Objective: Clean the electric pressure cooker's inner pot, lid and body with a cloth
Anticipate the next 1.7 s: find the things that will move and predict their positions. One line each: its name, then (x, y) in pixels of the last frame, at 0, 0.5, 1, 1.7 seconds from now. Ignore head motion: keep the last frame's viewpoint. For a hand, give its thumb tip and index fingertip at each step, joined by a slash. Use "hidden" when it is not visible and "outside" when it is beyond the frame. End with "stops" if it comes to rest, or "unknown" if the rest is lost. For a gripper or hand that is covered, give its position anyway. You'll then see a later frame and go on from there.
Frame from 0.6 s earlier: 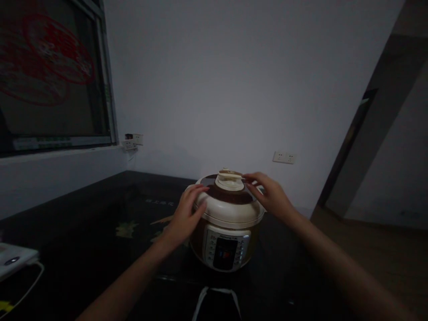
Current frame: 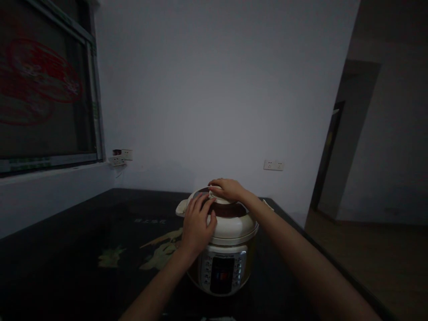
left hand: (212, 211)/(216, 199) (204, 207)/(213, 199) (196, 199)/(202, 193) (186, 196)/(188, 198)

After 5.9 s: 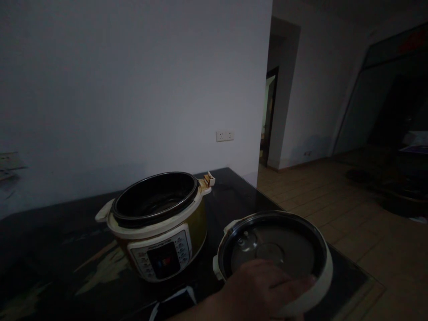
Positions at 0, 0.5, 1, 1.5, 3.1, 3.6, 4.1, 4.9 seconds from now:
cream and brown pressure cooker lid: (276, 259) (267, 249) (264, 249) (261, 250) (259, 244) (247, 242) stops
gold inner pot with black interior: (157, 200) (157, 200) (157, 200) (157, 200) (157, 200) (157, 200) (162, 194) (159, 183)
left hand: outside/(310, 279) (276, 301)/(294, 267) (268, 299)/(292, 271) (261, 300)/(288, 279) (229, 303)/(243, 283) (110, 190)/(119, 184) (133, 195)/(131, 191) (125, 173)/(124, 169)

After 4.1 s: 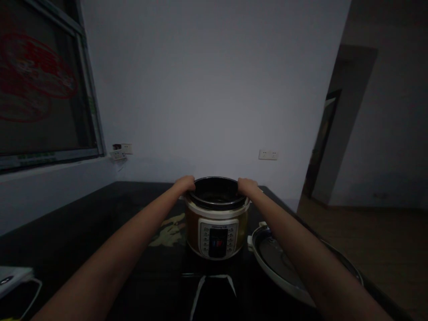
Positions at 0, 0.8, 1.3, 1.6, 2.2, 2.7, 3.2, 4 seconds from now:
gold inner pot with black interior: (216, 193) (218, 183) (223, 163) (219, 183) (125, 251) (124, 273) (129, 271) (129, 272)
left hand: (197, 187)/(195, 184) (198, 170)/(197, 167) (187, 153)/(193, 139) (177, 160)/(182, 143) (67, 221)/(69, 186) (89, 252)/(96, 229) (104, 244)/(109, 232) (101, 284)/(117, 269)
right hand: (236, 190)/(239, 186) (240, 174)/(243, 172) (258, 162)/(252, 142) (256, 180)/(263, 157) (170, 225)/(188, 186) (162, 241)/(173, 217) (168, 241)/(177, 222) (204, 274)/(197, 270)

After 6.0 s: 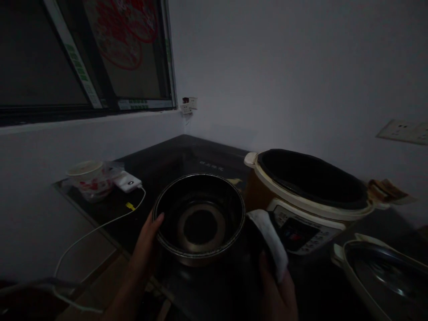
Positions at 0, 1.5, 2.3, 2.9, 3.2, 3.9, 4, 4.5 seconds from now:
gold inner pot with black interior: (199, 218) (224, 239) (221, 259) (218, 267) (215, 266) (213, 272) (212, 272) (217, 265)
black and white cloth: (266, 244) (220, 293) (207, 303) (227, 249) (226, 243) (225, 254) (235, 232) (192, 298)
left hand: (165, 210)/(165, 198) (193, 312)/(210, 257) (222, 221)/(239, 205) (230, 221)/(248, 208) (225, 219)/(244, 207) (223, 222)/(242, 208) (223, 223)/(242, 208) (231, 214)/(248, 207)
right hand: (255, 269)/(259, 252) (230, 320)/(213, 272) (205, 318)/(192, 293) (216, 251)/(213, 231) (217, 243)/(216, 222) (215, 256)/(212, 236) (227, 235)/(223, 215) (186, 293)/(167, 279)

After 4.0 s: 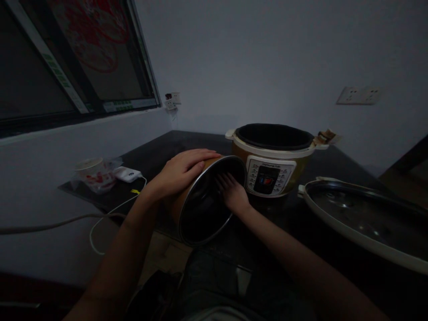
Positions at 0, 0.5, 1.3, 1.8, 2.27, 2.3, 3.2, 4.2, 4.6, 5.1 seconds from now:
gold inner pot with black interior: (204, 197) (207, 195) (204, 196) (190, 194) (195, 195) (195, 195) (197, 201) (199, 200) stops
black and white cloth: (225, 189) (195, 225) (218, 219) (192, 223) (181, 231) (179, 232) (209, 207) (196, 226) (228, 179) (197, 232)
left hand: (206, 163)/(219, 156) (210, 158)/(224, 156) (211, 159)/(225, 156) (186, 146)/(194, 137) (179, 169)/(193, 157) (180, 168)/(195, 156) (212, 157)/(223, 159) (215, 156)/(224, 159) stops
right hand: (219, 194)/(215, 181) (190, 223)/(176, 222) (213, 226)/(209, 209) (188, 248)/(184, 219) (171, 249)/(173, 220) (169, 249)/(172, 221) (203, 212)/(199, 201) (192, 236)/(187, 219) (227, 185)/(213, 178) (195, 242)/(191, 224)

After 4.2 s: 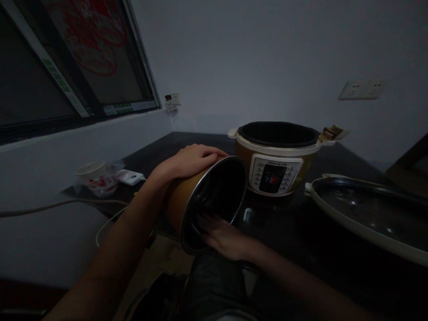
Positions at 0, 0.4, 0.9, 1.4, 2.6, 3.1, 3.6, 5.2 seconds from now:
gold inner pot with black interior: (205, 202) (205, 203) (207, 200) (205, 203) (206, 193) (202, 197) (205, 196) (203, 201)
black and white cloth: (202, 227) (232, 178) (204, 234) (210, 227) (210, 222) (192, 240) (200, 227) hidden
left hand: (220, 156)/(229, 158) (219, 156)/(227, 157) (222, 154)/(228, 157) (218, 156)/(227, 158) (201, 223)/(196, 188) (192, 200)/(203, 169) (207, 165)/(219, 155) (210, 162)/(222, 156)
right hand: (199, 239)/(193, 221) (231, 185)/(217, 178) (202, 244)/(196, 226) (211, 238)/(205, 221) (206, 231)/(199, 217) (186, 236)/(170, 231) (194, 214)/(179, 211) unknown

